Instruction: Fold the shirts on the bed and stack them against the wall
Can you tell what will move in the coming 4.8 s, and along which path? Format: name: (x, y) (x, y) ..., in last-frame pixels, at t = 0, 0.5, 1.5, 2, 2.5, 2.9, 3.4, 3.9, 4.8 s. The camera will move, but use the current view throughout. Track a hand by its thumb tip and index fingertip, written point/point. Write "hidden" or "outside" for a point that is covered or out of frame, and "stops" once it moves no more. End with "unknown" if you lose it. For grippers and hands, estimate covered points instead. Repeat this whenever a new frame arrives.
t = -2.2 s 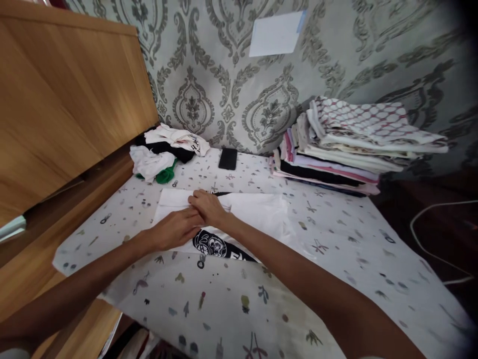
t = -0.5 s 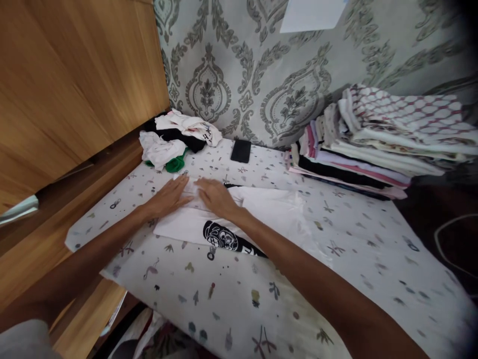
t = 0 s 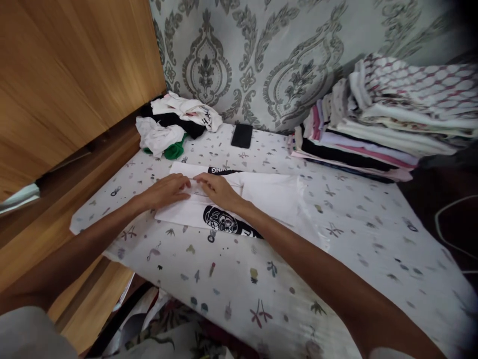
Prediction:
white T-shirt with black graphic: (238, 202) (236, 202) (234, 204) (234, 205) (235, 205) (235, 203) (235, 203) (237, 203) (219, 199)
left hand: (188, 192)/(187, 190) (188, 162)/(202, 187) (170, 205)/(174, 195) (167, 198)/(170, 191) (169, 201)/(172, 191) (188, 248)/(204, 225) (215, 214)/(227, 190) (250, 166)/(246, 163) (222, 147)/(239, 165)
right hand: (200, 183)/(192, 180) (185, 192)/(190, 197) (190, 202)/(185, 196) (211, 229)/(212, 233) (213, 237)/(207, 239) (218, 238)/(215, 242) (319, 221)/(312, 210) (295, 201)/(302, 198) (225, 180)/(224, 168)

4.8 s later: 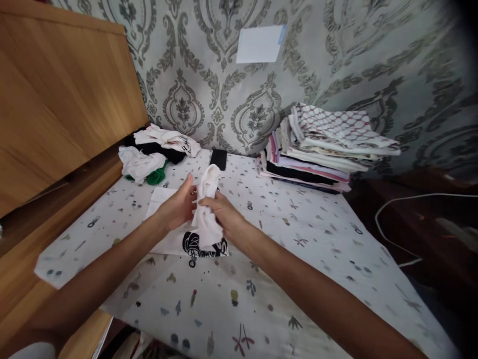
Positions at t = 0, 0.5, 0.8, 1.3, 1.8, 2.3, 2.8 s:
white T-shirt with black graphic: (197, 221) (179, 219) (173, 220) (176, 222) (178, 221) (178, 221) (174, 221)
left hand: (195, 175)/(212, 189) (170, 200)/(171, 200) (166, 200)/(167, 194) (177, 198)/(180, 183) (180, 206)/(177, 192) (179, 206)/(176, 192) (188, 197)/(184, 193)
right hand: (199, 203)/(199, 192) (152, 214)/(167, 194) (166, 215)/(163, 201) (184, 203)/(185, 190) (189, 205)/(200, 191) (175, 281)/(172, 247) (200, 237)/(208, 232)

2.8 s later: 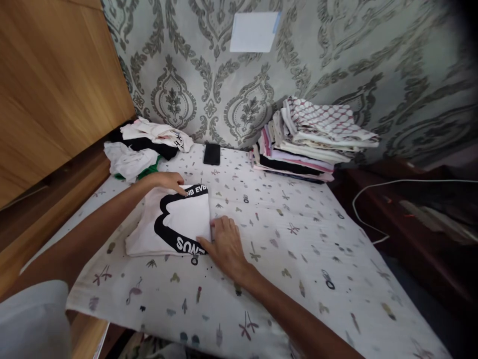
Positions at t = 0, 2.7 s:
white T-shirt with black graphic: (173, 220) (326, 101)
left hand: (186, 195)/(182, 190) (160, 125)/(159, 121)
right hand: (202, 235)/(209, 229) (314, 96)/(321, 94)

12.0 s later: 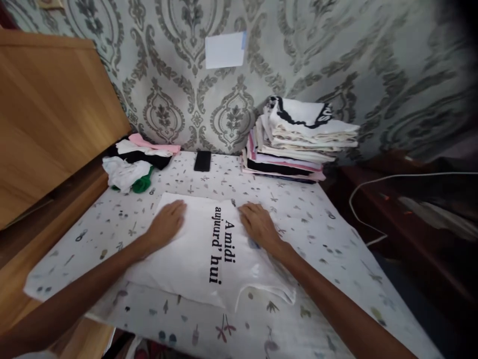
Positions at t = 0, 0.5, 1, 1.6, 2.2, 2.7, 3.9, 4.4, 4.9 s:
left hand: (183, 218)/(187, 207) (175, 195)/(177, 193) (226, 202)/(223, 203) (249, 227)/(250, 232) (249, 286)/(258, 280) (154, 262)/(149, 264) (123, 278)/(121, 269) (171, 196)/(168, 195) (175, 191)/(176, 190)
right hand: (243, 214)/(237, 212) (249, 218)/(248, 216) (266, 216)/(272, 219) (286, 240)/(285, 248) (318, 300)/(305, 296) (233, 308)/(226, 306) (139, 311)/(137, 291) (127, 293)/(127, 290) (182, 267)/(186, 245)

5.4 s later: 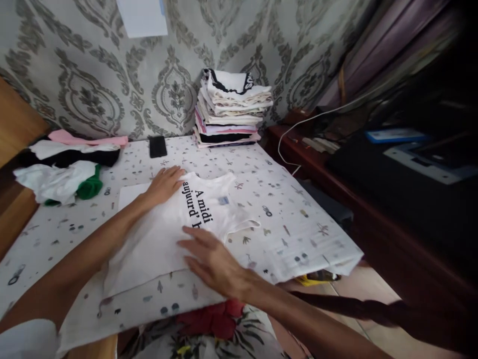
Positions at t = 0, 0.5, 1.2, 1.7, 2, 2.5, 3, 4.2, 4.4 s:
white tank top with black lettering: (176, 227) (178, 221) (181, 224) (176, 224) (157, 226) (153, 227) (147, 224) (148, 232) (148, 232)
left hand: (183, 180)/(185, 172) (232, 229)/(236, 215) (231, 179)/(234, 175) (205, 162)/(206, 159) (143, 178)/(143, 175) (130, 194)/(128, 190) (125, 194)/(131, 190) (150, 223)/(141, 200) (147, 245)/(144, 218)
right hand: (189, 256)/(180, 244) (263, 217)/(256, 216) (256, 220)/(263, 224) (238, 214)/(246, 215) (155, 246)/(152, 248) (123, 261)/(119, 264) (114, 266)/(109, 265) (158, 236)/(152, 214) (175, 258)/(164, 237)

